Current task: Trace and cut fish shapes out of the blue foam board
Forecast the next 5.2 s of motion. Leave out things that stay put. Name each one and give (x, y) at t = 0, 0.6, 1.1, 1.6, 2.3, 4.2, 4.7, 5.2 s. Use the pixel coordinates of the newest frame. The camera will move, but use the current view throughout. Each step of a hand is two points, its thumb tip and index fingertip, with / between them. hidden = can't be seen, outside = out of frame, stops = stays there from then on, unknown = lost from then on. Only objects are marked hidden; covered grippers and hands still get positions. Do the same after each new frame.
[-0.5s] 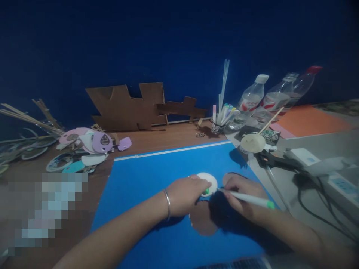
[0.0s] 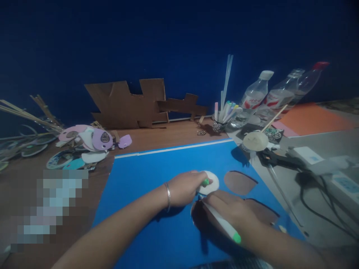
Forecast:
white marker with green end: (220, 220) (221, 218) (231, 215) (237, 204) (242, 194) (184, 182) (182, 185) (178, 180)
white teardrop-shaped template: (208, 182) (207, 183) (208, 183) (207, 182) (207, 183) hidden hidden (203, 191)
right hand: (213, 208)/(208, 210) (213, 209)/(208, 209) (217, 207)/(217, 210) (220, 199)/(221, 202) (225, 190)/(228, 197) (187, 195)/(195, 195) (187, 198)/(194, 197) (182, 191)/(185, 190)

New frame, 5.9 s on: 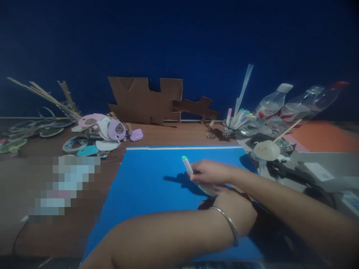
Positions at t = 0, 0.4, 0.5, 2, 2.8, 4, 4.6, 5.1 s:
white marker with green end: (189, 169) (190, 166) (190, 165) (253, 148) (251, 151) (216, 177) stops
white teardrop-shaped template: (209, 190) (208, 189) (209, 189) (219, 186) (187, 147) (171, 148) stops
green marker cap: hidden hidden hidden hidden (188, 138) (201, 153) stops
right hand: (190, 180)/(191, 179) (190, 178)/(188, 176) (190, 178)/(189, 177) (243, 150)/(241, 151) (239, 155)/(240, 156) (201, 177)/(206, 183) stops

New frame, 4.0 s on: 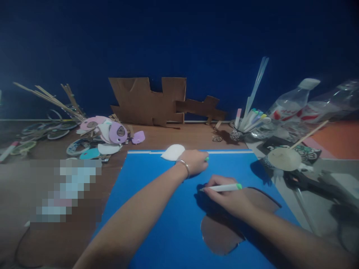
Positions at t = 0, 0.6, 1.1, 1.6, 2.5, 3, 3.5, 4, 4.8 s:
white marker with green end: (222, 188) (222, 188) (222, 188) (222, 189) (249, 167) (250, 158) (248, 158) (240, 159) (228, 156)
white teardrop-shaped template: (173, 152) (173, 152) (173, 152) (173, 152) (173, 152) (173, 152) (177, 153) (178, 152) (173, 143)
green marker cap: (206, 158) (207, 159) (206, 159) (207, 159) (206, 159) (205, 158) (182, 138) (182, 141) (173, 137)
left hand: (204, 162)/(203, 162) (204, 162)/(203, 162) (205, 162)/(203, 162) (204, 162)/(203, 162) (204, 161)/(202, 162) (204, 161)/(201, 162) (183, 143)/(181, 145) (181, 142)/(180, 144) (180, 146)/(173, 138)
right hand: (205, 187)/(211, 194) (206, 188)/(211, 195) (206, 188)/(211, 194) (206, 188)/(210, 195) (228, 164)/(233, 168) (232, 154)/(237, 156) (232, 154)/(235, 157) (224, 154)/(227, 157) (213, 153)/(216, 157)

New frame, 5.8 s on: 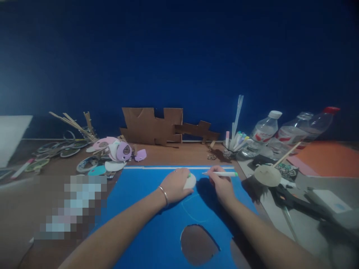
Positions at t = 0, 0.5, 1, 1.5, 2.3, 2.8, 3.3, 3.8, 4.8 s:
white marker with green end: (221, 174) (221, 172) (222, 171) (229, 169) (220, 169) (235, 170) (252, 165) (246, 158) (249, 161)
white teardrop-shaped template: (190, 182) (192, 185) (188, 184) (197, 180) stops
left hand: (192, 188)/(189, 176) (197, 202)/(194, 177) (185, 192)/(188, 179) (192, 188)/(192, 172) (190, 186)/(192, 178) stops
right hand: (208, 170)/(211, 173) (210, 169)/(213, 172) (210, 168)/(213, 171) (217, 164)/(220, 168) (210, 165)/(211, 168) (226, 163)/(227, 167) (242, 158)/(242, 160) (237, 157)/(238, 158) (239, 158)/(241, 161)

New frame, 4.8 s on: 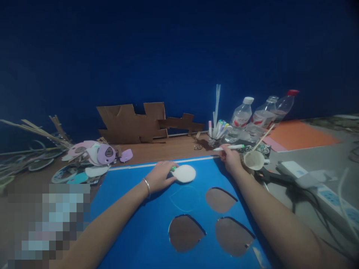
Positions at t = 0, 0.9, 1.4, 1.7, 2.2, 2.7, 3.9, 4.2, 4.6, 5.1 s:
white teardrop-shaped template: (184, 173) (147, 172) (166, 173) (211, 176) (213, 174) (209, 174) stops
green marker cap: (173, 170) (134, 170) (154, 170) (199, 171) (201, 170) (200, 171) (169, 145) (193, 167) (208, 190) (206, 187)
left hand: (177, 178)/(179, 168) (141, 178)/(142, 168) (159, 178)/(160, 168) (203, 181)/(202, 171) (205, 180)/(205, 171) (203, 180)/(203, 171) (176, 151)/(173, 151) (197, 176)/(198, 174) (208, 197)/(215, 185) (205, 192)/(213, 180)

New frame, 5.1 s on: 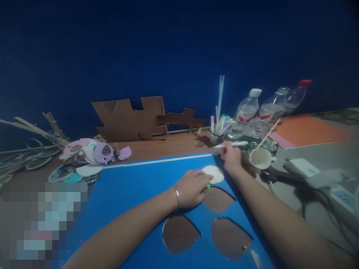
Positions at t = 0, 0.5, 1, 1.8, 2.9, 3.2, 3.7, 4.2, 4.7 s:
white marker with green end: (231, 144) (230, 145) (225, 147) (211, 154) (204, 159) stops
left hand: (207, 192)/(215, 179) (206, 192)/(214, 177) (206, 192)/(212, 182) (198, 193)/(207, 187) (207, 210)/(207, 196) stops
right hand: (224, 143)/(225, 146) (223, 142)/(224, 147) (211, 148)/(217, 155) (201, 156)/(209, 162) (192, 164)/(201, 167) (193, 164)/(201, 167) (196, 162)/(203, 165) (197, 160)/(203, 164) (194, 164)/(201, 167)

